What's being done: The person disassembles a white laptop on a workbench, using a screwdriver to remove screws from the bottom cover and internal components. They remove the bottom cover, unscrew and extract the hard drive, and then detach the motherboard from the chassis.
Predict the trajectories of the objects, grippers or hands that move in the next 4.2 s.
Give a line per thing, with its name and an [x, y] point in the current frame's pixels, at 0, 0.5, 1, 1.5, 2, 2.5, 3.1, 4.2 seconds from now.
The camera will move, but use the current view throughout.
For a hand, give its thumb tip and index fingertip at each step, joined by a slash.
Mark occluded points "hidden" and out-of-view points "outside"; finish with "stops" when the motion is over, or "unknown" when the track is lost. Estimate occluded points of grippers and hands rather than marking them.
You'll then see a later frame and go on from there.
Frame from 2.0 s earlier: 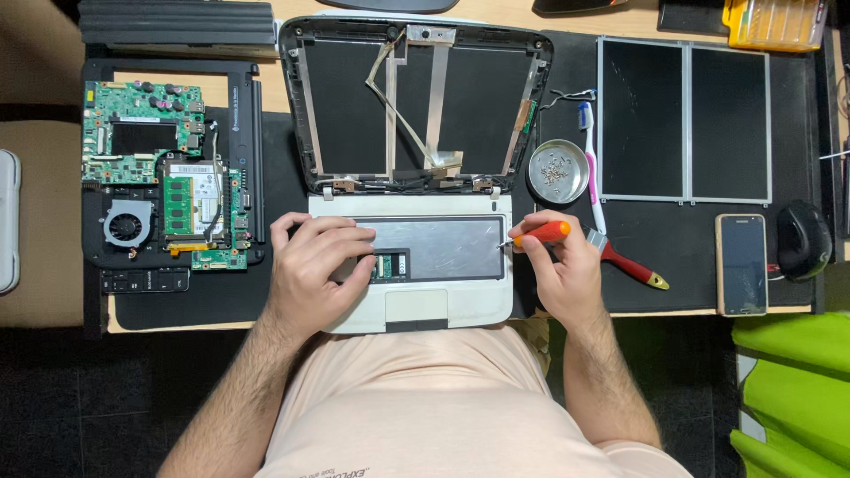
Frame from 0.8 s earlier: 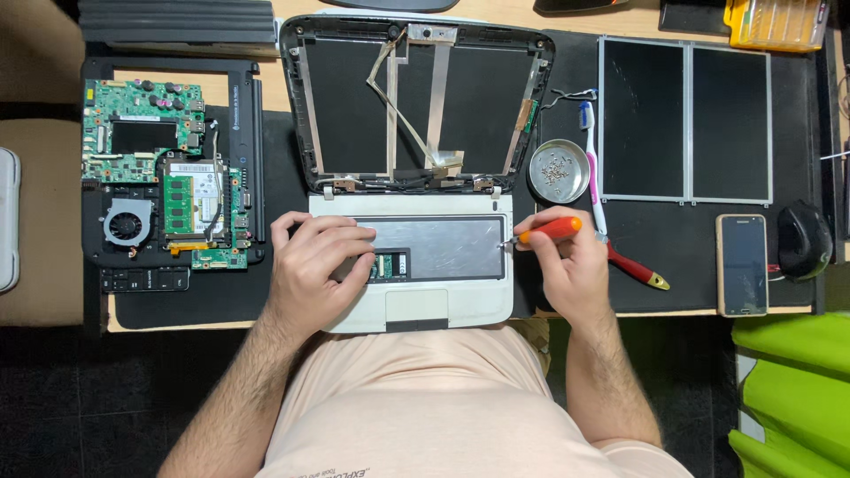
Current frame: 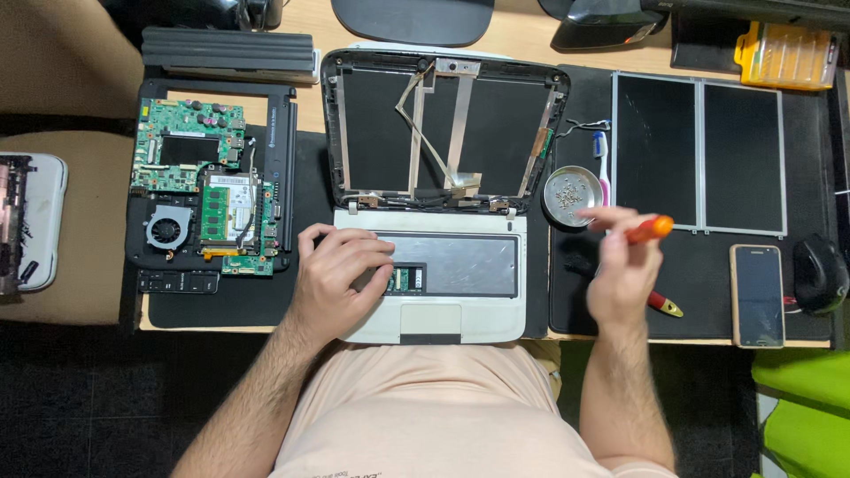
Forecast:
orange-handled screwdriver: [643, 232] [532, 278] [532, 284] [538, 283] [586, 269] [595, 261] [594, 277] [721, 216]
grey metal cover plate with cutout: [441, 266] [442, 266] [446, 266] [442, 269] [446, 280] [441, 265] [447, 292] [536, 212]
white laptop with dark grey lid: [433, 210] [433, 210] [433, 210] [433, 210] [433, 210] [433, 210] [435, 210] [439, 265]
left hand: [392, 262]/[393, 264] [396, 267]/[400, 259] [383, 275]/[400, 242] [373, 274]/[399, 243] [373, 281]/[397, 262] [360, 258]/[352, 225] [283, 136]/[308, 95] [373, 232]/[384, 204]
right hand: [615, 228]/[605, 244] [511, 273]/[529, 276] [508, 268]/[529, 282] [511, 270]/[533, 280] [527, 280]/[557, 284] [532, 268]/[564, 278] [540, 273]/[566, 286] [633, 208]/[668, 234]

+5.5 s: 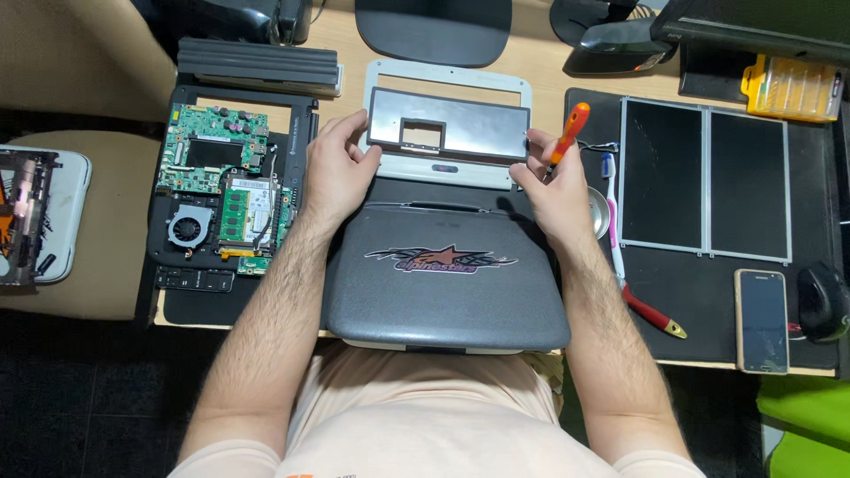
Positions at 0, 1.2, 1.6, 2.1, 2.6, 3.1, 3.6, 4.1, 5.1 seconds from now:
orange-handled screwdriver: [567, 137] [546, 141] [546, 141] [545, 142] [603, 159] [582, 355] [478, 351] [478, 338] [562, 321]
white laptop with dark grey lid: [446, 275] [446, 275] [446, 275] [446, 275] [446, 275] [446, 276] [447, 276] [446, 262] [445, 221]
left hand: [374, 149]/[360, 113] [383, 149]/[365, 118] [384, 148]/[364, 117] [385, 149]/[365, 117] [370, 166]/[365, 138] [328, 265]/[356, 226] [334, 301]/[358, 234] [330, 215]/[363, 213] [360, 159]/[335, 140]
right hand: [511, 171]/[544, 161] [500, 172]/[520, 135] [500, 174]/[517, 146] [500, 175]/[518, 148] [542, 178]/[567, 192] [538, 333]/[559, 347] [479, 330]/[494, 337] [467, 312]/[492, 332] [536, 308]/[522, 325]

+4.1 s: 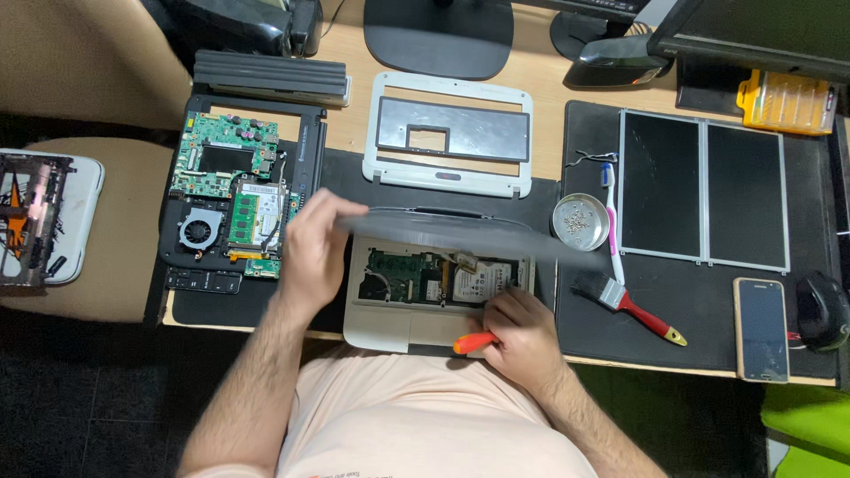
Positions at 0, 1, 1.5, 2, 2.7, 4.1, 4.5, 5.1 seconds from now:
orange-handled screwdriver: [478, 341] [561, 324] [508, 233] [410, 229] [370, 232] [365, 226] stops
white laptop with dark grey lid: [448, 266] [445, 223] stops
left hand: [336, 217]/[367, 216] [366, 164]/[342, 146] [395, 268]/[390, 254] [349, 254]/[353, 220] [353, 257]/[353, 220] [353, 259]/[359, 229] stops
right hand: [468, 315]/[492, 335] [535, 311]/[521, 329] [477, 244]/[511, 205] [404, 240]/[403, 216] [370, 235]/[360, 216] [369, 213]/[346, 205] [362, 224]/[354, 210] [366, 220]/[351, 204]

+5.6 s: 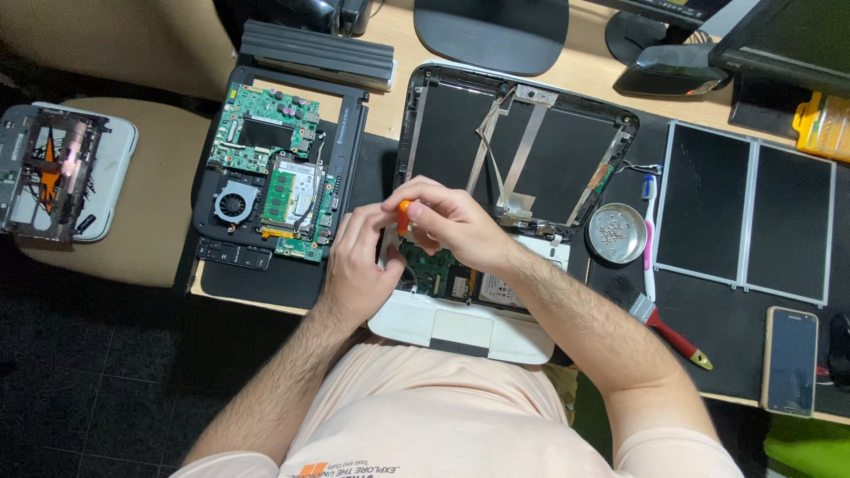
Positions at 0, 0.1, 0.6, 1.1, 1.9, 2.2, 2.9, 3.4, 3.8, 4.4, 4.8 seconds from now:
orange-handled screwdriver: [402, 218] [404, 218] [406, 217] [410, 216] [407, 211] [409, 209] [603, 237] [702, 224] [660, 228] [607, 246] [592, 256]
right hand: [409, 206]/[388, 208] [412, 206]/[387, 199] [406, 207]/[390, 206] [403, 219]/[396, 196] [410, 202]/[390, 196] [415, 197]/[394, 190] [574, 243]/[586, 225] [696, 213]/[698, 216] [629, 222]/[655, 207] [585, 243]/[619, 227] [571, 247]/[597, 241]

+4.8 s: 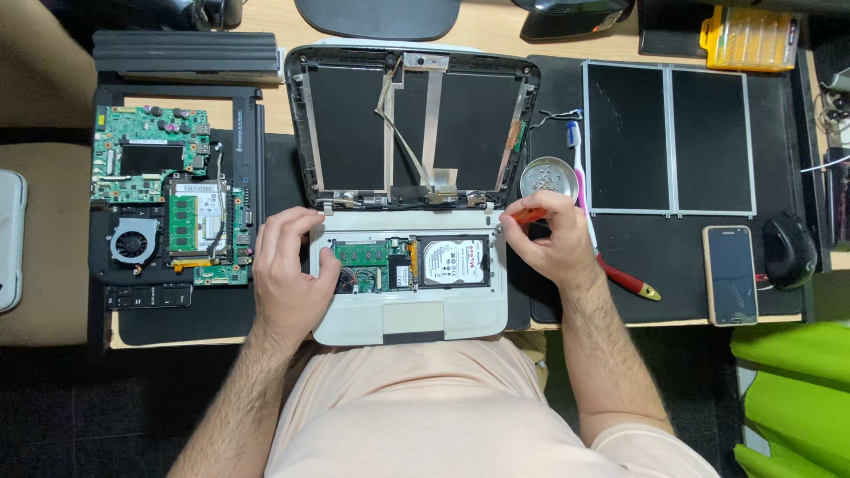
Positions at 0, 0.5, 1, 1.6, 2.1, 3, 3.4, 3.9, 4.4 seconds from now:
orange-handled screwdriver: [526, 216] [520, 229] [524, 216] [527, 216] [528, 215] [528, 216] [530, 218] [524, 214] [559, 193]
right hand: [505, 212]/[527, 201] [539, 226]/[522, 216] [550, 200]/[526, 203] [549, 204]/[526, 205] [557, 203]/[527, 192] [550, 208]/[522, 197] [540, 219]/[525, 206] [511, 227]/[513, 183] [565, 191]/[560, 172]

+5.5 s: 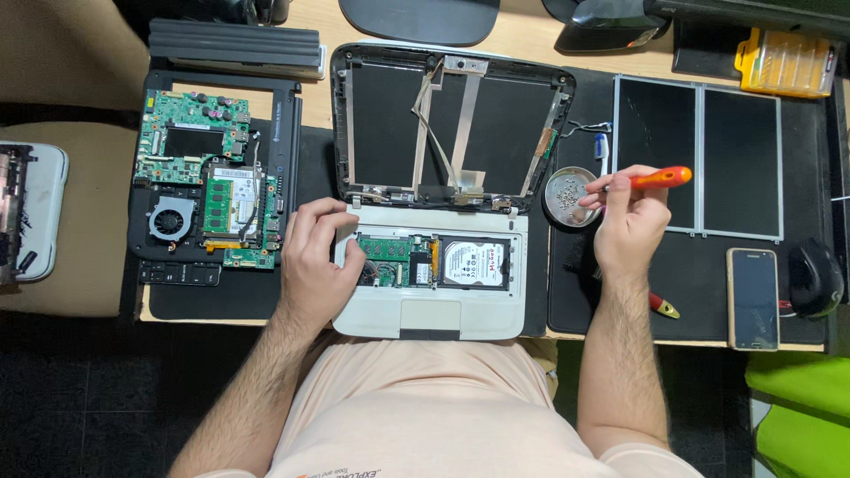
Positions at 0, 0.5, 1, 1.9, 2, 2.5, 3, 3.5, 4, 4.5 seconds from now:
orange-handled screwdriver: [648, 179] [639, 191] [568, 209] [458, 219] [459, 220] [454, 226] [463, 224] stops
right hand: [623, 172]/[614, 175] [606, 178]/[604, 178] [537, 219]/[581, 172] [447, 226]/[446, 199] [448, 225]/[446, 199] [455, 237]/[455, 213] [460, 231]/[461, 209] [475, 208]/[445, 201] [468, 218]/[458, 211] [471, 220]/[452, 203]

